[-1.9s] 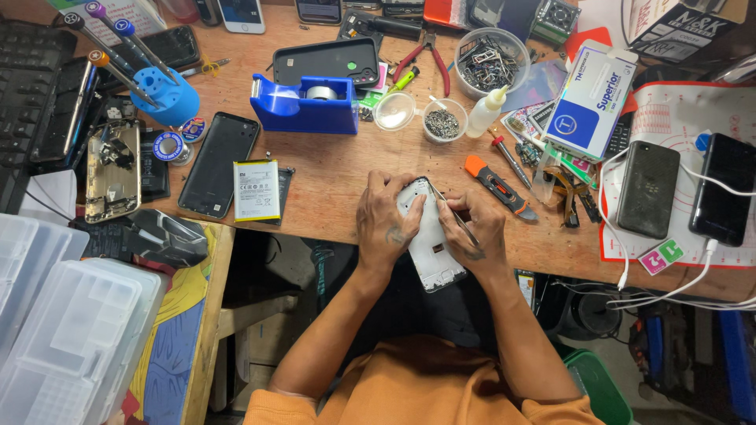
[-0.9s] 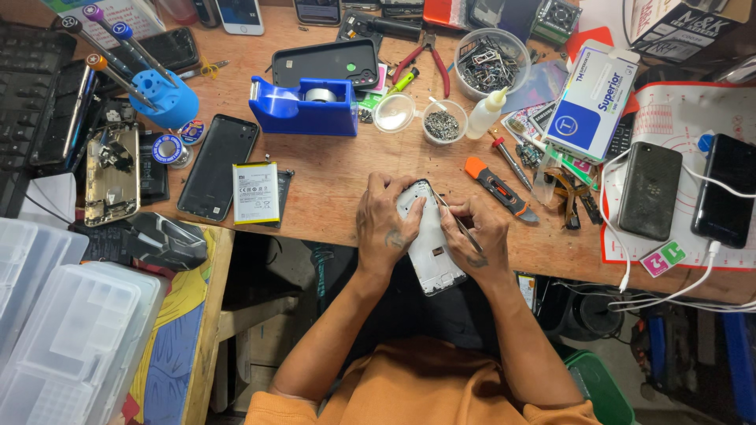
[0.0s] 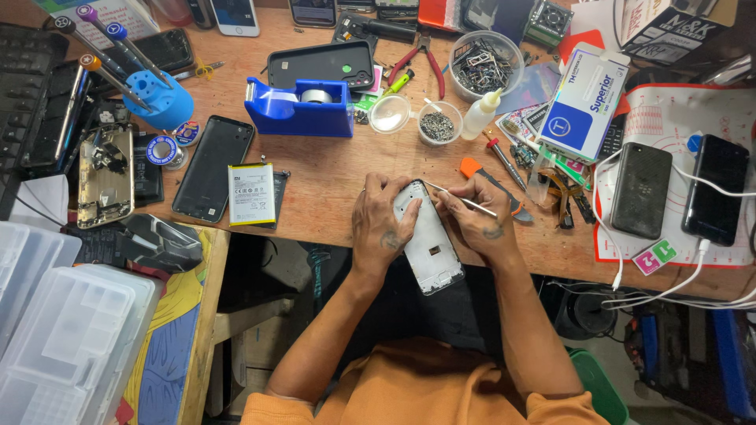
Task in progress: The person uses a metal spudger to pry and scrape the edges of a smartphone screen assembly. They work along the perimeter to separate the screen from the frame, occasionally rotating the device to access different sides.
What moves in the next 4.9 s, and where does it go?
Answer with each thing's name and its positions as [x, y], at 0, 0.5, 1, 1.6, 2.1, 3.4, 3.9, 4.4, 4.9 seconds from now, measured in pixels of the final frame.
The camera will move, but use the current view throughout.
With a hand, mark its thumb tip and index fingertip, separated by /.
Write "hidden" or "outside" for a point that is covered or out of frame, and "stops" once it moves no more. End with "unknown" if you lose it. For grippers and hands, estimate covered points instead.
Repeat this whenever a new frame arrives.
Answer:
white smartphone frame with black edges: [426, 236] [426, 236] [426, 236] [424, 235] [425, 238] [419, 240] [428, 239] [397, 225] [396, 223]
metal tweezers (prying tool): [461, 199] [465, 197] [478, 194] [453, 183] [437, 180] [494, 224] [471, 222] [479, 223] [470, 225]
left hand: [420, 203]/[407, 180] [420, 203]/[407, 180] [422, 202]/[408, 180] [422, 203]/[409, 177] [419, 205]/[411, 179] [446, 220]/[444, 215] [448, 232]/[404, 185] [438, 222]/[402, 175] [435, 219]/[399, 174]
right hand: [445, 196]/[448, 198] [448, 191]/[451, 190] [466, 190]/[464, 183] [427, 185]/[434, 175] [431, 185]/[428, 179] [484, 222]/[475, 215] [451, 209]/[449, 189] [465, 211]/[461, 197] [455, 211]/[461, 211]

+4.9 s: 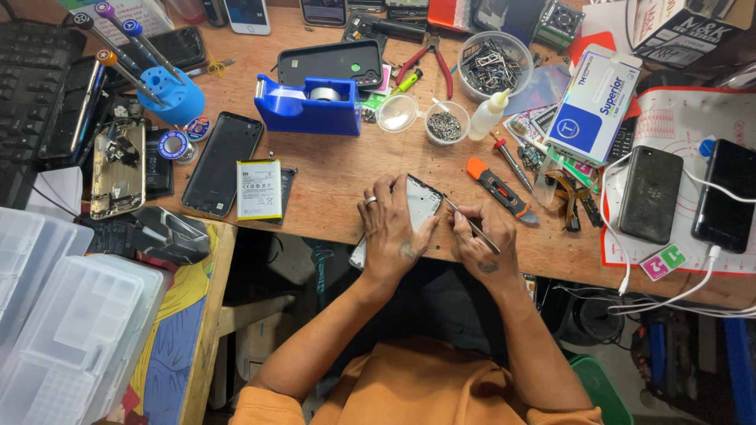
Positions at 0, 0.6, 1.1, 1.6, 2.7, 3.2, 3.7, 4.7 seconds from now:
metal tweezers (prying tool): [471, 226] [469, 227] [468, 228] [473, 218] [453, 208] [448, 197] [465, 197] [489, 225]
left hand: [436, 220]/[401, 173] [435, 220]/[401, 173] [437, 222]/[401, 174] [434, 223]/[402, 175] [433, 230]/[406, 178] [429, 229]/[407, 178] [432, 228]/[404, 176] [425, 242]/[424, 176]
right hand: [457, 212]/[463, 211] [455, 213]/[461, 214] [452, 212]/[459, 214] [456, 205]/[459, 205] [441, 194]/[442, 190] [440, 205]/[439, 192] [446, 195]/[448, 188] [468, 226]/[471, 213]

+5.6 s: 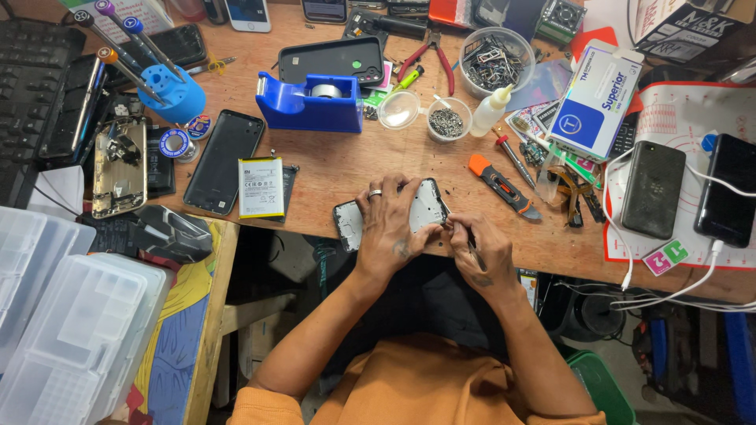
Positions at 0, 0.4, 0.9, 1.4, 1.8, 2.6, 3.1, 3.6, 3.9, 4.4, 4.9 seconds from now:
metal tweezers (prying tool): [468, 237] [467, 235] [463, 227] [464, 230] [463, 230] [460, 218] [469, 202] [459, 193] [455, 190] [457, 185] [461, 191]
right hand: [455, 224]/[456, 217] [451, 224]/[455, 214] [452, 214]/[450, 204] [452, 216]/[451, 207] [452, 216]/[451, 206] [448, 202]/[447, 195] [465, 194]/[453, 187] [436, 194]/[443, 185] [441, 186]/[447, 185] [441, 192]/[447, 190] [438, 195]/[446, 188]

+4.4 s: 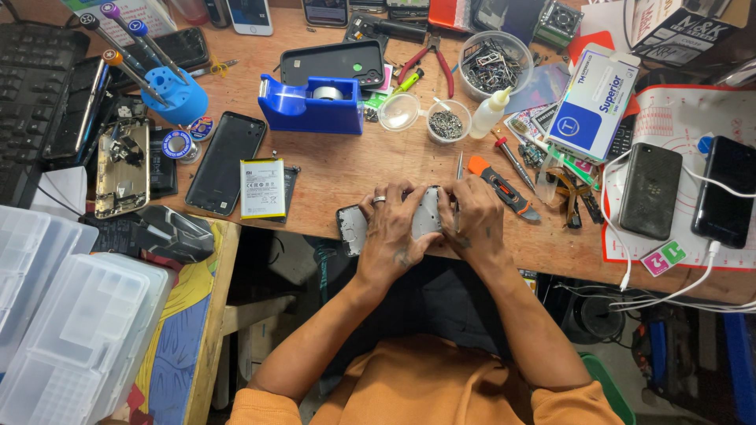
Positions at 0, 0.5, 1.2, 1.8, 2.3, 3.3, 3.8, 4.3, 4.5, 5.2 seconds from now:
white smartphone frame with black edges: [392, 221] [394, 223] [390, 203] [386, 188] stops
metal tweezers (prying tool): [458, 187] [462, 192] [483, 206] [473, 234] [471, 239] [469, 238] [465, 244] [470, 242] stops
left hand: [439, 241]/[425, 186] [441, 247]/[426, 186] [418, 247]/[436, 189] [430, 224]/[422, 204] [435, 204]/[427, 200] [437, 221]/[429, 204] [434, 221]/[432, 207] stops
right hand: [442, 193]/[448, 191] [439, 196]/[447, 190] [480, 199]/[462, 208] [458, 221]/[461, 206] [454, 223]/[459, 219] [455, 223]/[460, 220] [450, 228]/[457, 224] [457, 228]/[462, 226] [456, 227]/[460, 223] [450, 225]/[455, 218]

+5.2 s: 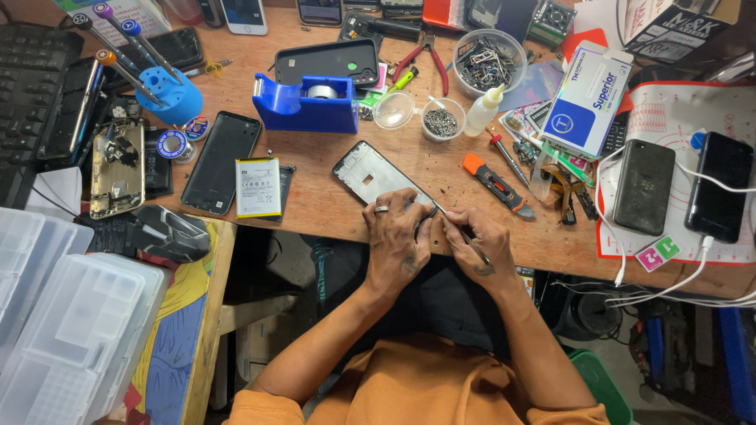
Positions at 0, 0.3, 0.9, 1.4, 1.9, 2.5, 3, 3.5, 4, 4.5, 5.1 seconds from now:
white smartphone frame with black edges: [383, 189] [384, 186] [383, 186] [383, 185] [385, 186] [383, 186] [387, 189] [385, 189] [412, 195] stops
metal tweezers (prying tool): [463, 235] [466, 237] [465, 237] [465, 237] [457, 224] [450, 212] [462, 234] [445, 212] [461, 231] [456, 213] [459, 221]
left hand: [430, 224]/[428, 208] [427, 224]/[425, 210] [428, 224]/[426, 212] [428, 224]/[428, 211] [426, 223]/[428, 213] [425, 225]/[427, 212] [427, 228]/[430, 217] [418, 236]/[425, 222] [423, 204]/[413, 173] stops
right hand: [446, 223]/[451, 216] [451, 224]/[455, 219] [448, 222]/[452, 218] [449, 222]/[454, 219] [439, 212]/[443, 207] [433, 203]/[435, 196] [446, 220]/[450, 218] [430, 198]/[434, 195] [450, 219]/[456, 216] [442, 198]/[448, 195] [446, 207]/[450, 204]

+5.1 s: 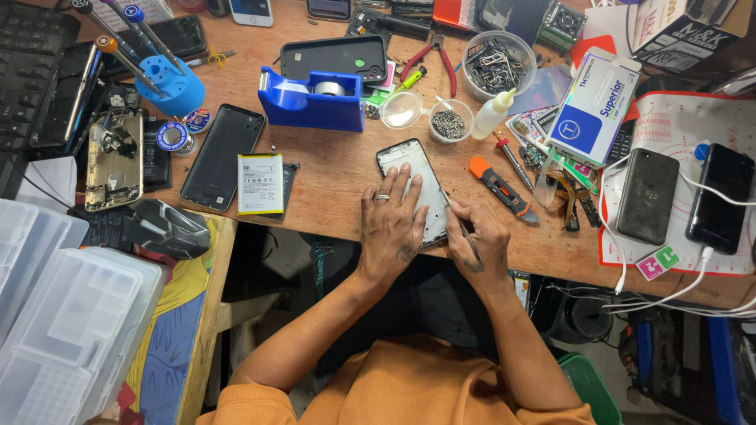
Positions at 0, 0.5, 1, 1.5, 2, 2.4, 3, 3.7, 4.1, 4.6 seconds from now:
white smartphone frame with black edges: [415, 195] [414, 194] [414, 193] [414, 193] [412, 194] [418, 205] [427, 223] [433, 225] [434, 224] [428, 224]
metal tweezers (prying tool): [462, 226] [459, 214] [462, 217] [461, 216] [451, 192] [455, 198] [462, 215] [493, 220] [521, 230] [470, 204]
left hand: [426, 207]/[416, 177] [425, 207]/[417, 175] [426, 206]/[417, 175] [425, 206]/[417, 176] [424, 204]/[416, 175] [430, 216]/[423, 186] [435, 211]/[423, 175] [444, 209]/[438, 182] [428, 225]/[416, 231] [434, 238]/[419, 194]
right hand: [449, 210]/[454, 208] [445, 195]/[450, 190] [447, 200]/[451, 194] [448, 200]/[453, 195] [436, 175]/[441, 172] [440, 179]/[445, 176] [450, 201]/[455, 196] [470, 208]/[470, 205] [501, 220]/[496, 218] [438, 222]/[453, 203]

